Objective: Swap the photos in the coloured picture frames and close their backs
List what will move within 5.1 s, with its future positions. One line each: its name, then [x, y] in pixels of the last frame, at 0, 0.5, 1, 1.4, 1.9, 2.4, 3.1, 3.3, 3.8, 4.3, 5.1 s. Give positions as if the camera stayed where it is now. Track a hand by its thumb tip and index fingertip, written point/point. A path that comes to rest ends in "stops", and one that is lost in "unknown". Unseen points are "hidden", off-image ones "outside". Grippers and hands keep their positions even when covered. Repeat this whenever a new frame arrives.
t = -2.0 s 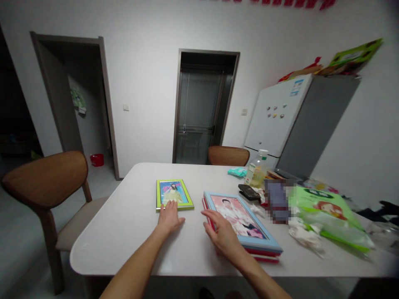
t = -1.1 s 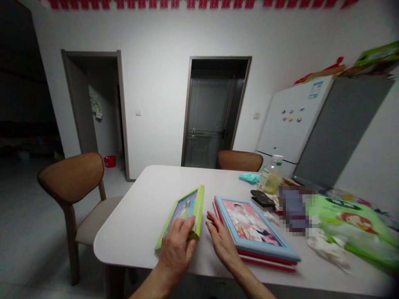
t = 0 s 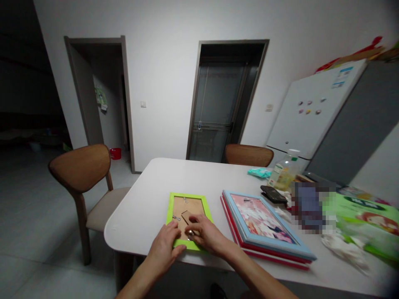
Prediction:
lime green picture frame: [190, 220] [190, 219] [190, 221] [190, 221] [191, 222] [191, 220] [196, 226] [198, 228] [197, 223] [197, 216] [199, 219]
brown frame backing board with stand: [189, 218] [189, 218] [189, 218] [189, 218] [189, 218] [189, 220] [194, 217] [189, 216] [158, 216] [147, 218] [147, 218]
photo of a girl in a yellow dress: hidden hidden hidden hidden hidden hidden hidden hidden [195, 221] [196, 212] [171, 212]
left hand: [181, 246]/[183, 235] [180, 249]/[182, 236] [180, 250]/[181, 234] [180, 250]/[181, 233] [180, 250]/[181, 235] [181, 251]/[181, 235] [184, 249]/[180, 218] [181, 228]/[179, 217] [145, 217]/[146, 211] [164, 221]/[162, 207] [153, 221]/[155, 212]
right hand: [191, 236]/[185, 234] [179, 218]/[176, 217] [186, 203]/[186, 204] [188, 202]/[186, 199] [200, 212]/[197, 207] [197, 220]/[197, 219] [202, 222]/[198, 220] [196, 222]/[193, 215] [213, 223]/[213, 208] [213, 210]/[216, 196] [217, 217]/[214, 206]

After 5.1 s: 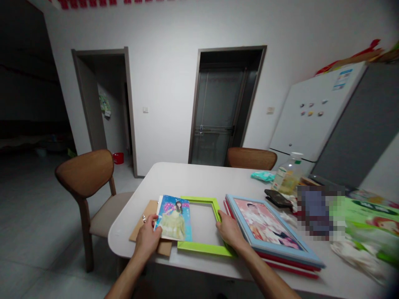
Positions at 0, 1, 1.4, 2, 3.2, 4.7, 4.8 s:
brown frame backing board with stand: [150, 224] [150, 224] [150, 224] [150, 224] [150, 224] [168, 212] [182, 215]
photo of a girl in a yellow dress: [174, 218] [174, 219] [178, 205] [203, 217] [200, 219] [204, 212] [204, 212]
left hand: [156, 226]/[158, 217] [178, 242]/[182, 227] [175, 222]/[182, 207] [184, 221]/[183, 209] [191, 240]/[197, 240] [167, 235]/[166, 214] [182, 238]/[178, 217]
right hand: [220, 222]/[217, 211] [193, 222]/[187, 215] [187, 204]/[187, 195] [215, 215]/[208, 205] [211, 211]/[209, 208] [183, 225]/[178, 211] [197, 226]/[190, 213]

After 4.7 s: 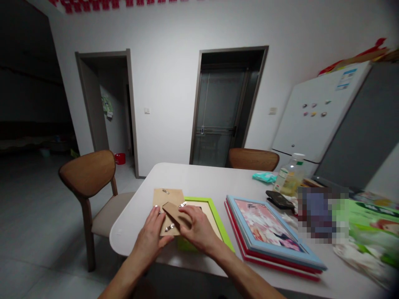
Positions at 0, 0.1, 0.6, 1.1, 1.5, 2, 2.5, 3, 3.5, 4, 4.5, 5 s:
lime green picture frame: [203, 223] [203, 223] [196, 221] [191, 221] [195, 224] [194, 223] [192, 224] [191, 224] [192, 230] [193, 234] [197, 235] [196, 232]
brown frame backing board with stand: [168, 212] [182, 216] [196, 220] [191, 219] [192, 224] [192, 224] [192, 224] [192, 224] [192, 224] [192, 233] [196, 235] [195, 230]
left hand: [168, 235]/[167, 215] [183, 238]/[179, 217] [196, 238]/[198, 239] [195, 244]/[194, 243] [194, 259]/[189, 245] [194, 258]/[191, 242] [194, 257]/[191, 243] [193, 258]/[189, 245] [194, 268]/[187, 251] [189, 272]/[188, 248] [190, 272]/[190, 253] [190, 268]/[188, 255]
right hand: [183, 225]/[179, 211] [197, 226]/[191, 213] [214, 236]/[207, 226] [207, 233]/[200, 228] [209, 221]/[205, 218] [208, 222]/[204, 220] [199, 248]/[192, 248] [185, 223]/[180, 225] [189, 209]/[188, 208] [191, 206]/[192, 209] [194, 206]/[194, 207] [203, 256]/[192, 258]

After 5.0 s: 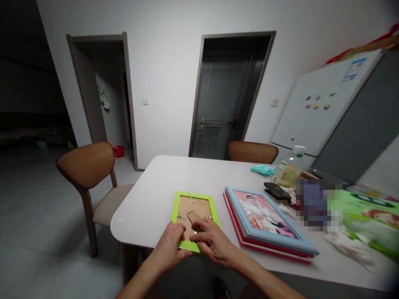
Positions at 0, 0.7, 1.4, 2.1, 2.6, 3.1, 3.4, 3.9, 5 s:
lime green picture frame: [196, 220] [198, 216] [268, 202] [256, 205] [203, 182] [203, 182] [203, 182] [203, 182] [235, 212]
photo of a girl in a yellow dress: hidden hidden [264, 201] [254, 204] [202, 181] [201, 180] [201, 180] [201, 180] hidden
stack of light blue and red picture frames: [266, 221] [266, 221] [266, 221] [258, 225] [203, 196] [200, 183] stops
left hand: [189, 253]/[187, 241] [193, 245]/[199, 235] [248, 218]/[237, 202] [233, 234]/[229, 204] [185, 204]/[183, 184] [190, 176]/[179, 162] [212, 174]/[192, 150] [186, 158]/[196, 180] [224, 242]/[228, 220]
right hand: [202, 243]/[192, 244] [225, 216]/[221, 208] [283, 206]/[279, 197] [277, 218]/[266, 208] [215, 189]/[211, 185] [207, 175]/[212, 157] [207, 175]/[215, 149] [215, 160]/[211, 180] [250, 197]/[239, 189]

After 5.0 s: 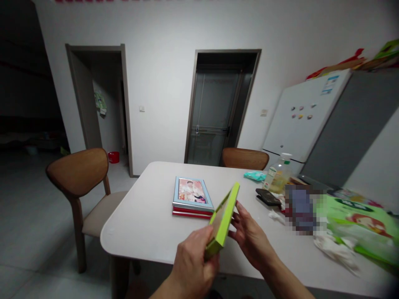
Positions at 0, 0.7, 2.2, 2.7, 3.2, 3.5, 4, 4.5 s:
lime green picture frame: [223, 219] [197, 253] [197, 241] [197, 241] [197, 242] [196, 240] [198, 241] [201, 246]
brown frame backing board with stand: hidden [197, 251] [196, 239] [196, 239] [196, 239] [196, 239] [196, 239] [184, 228]
left hand: [213, 250]/[217, 227] [223, 291]/[224, 273] [176, 243]/[175, 225] [176, 243]/[175, 225] [176, 243]/[175, 226] [176, 242]/[175, 225] [179, 242]/[174, 225] [172, 221]/[172, 222]
right hand: [237, 205]/[228, 196] [216, 239]/[211, 228] [192, 215]/[189, 215] [181, 234]/[181, 231] [198, 256]/[189, 250] [198, 263]/[193, 263] [200, 244]/[194, 228] [188, 232]/[186, 219]

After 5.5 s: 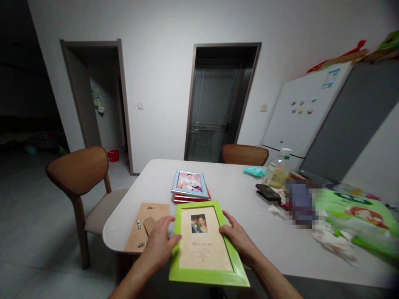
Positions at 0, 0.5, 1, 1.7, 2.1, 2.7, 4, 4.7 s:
lime green picture frame: [204, 241] [205, 238] [214, 243] [215, 242] [213, 242] [209, 238] stops
brown frame backing board with stand: [147, 227] [147, 227] [147, 227] [147, 227] [147, 227] [147, 227] [150, 228] [183, 230]
photo of a girl in a yellow dress: [203, 238] [199, 229] [174, 230] [178, 235] [178, 233] [200, 224] [205, 233] [208, 220]
left hand: [175, 235]/[175, 220] [219, 265]/[221, 233] [158, 239]/[159, 227] [163, 250]/[160, 236] [170, 260]/[184, 240] [188, 227]/[188, 218] [155, 262]/[159, 233] [175, 261]/[178, 237]
right hand: [221, 228]/[221, 211] [215, 217]/[220, 204] [229, 227]/[228, 216] [230, 229]/[230, 220] [229, 229]/[228, 221] [216, 221]/[206, 217] [193, 229]/[188, 221] [206, 254]/[192, 232]

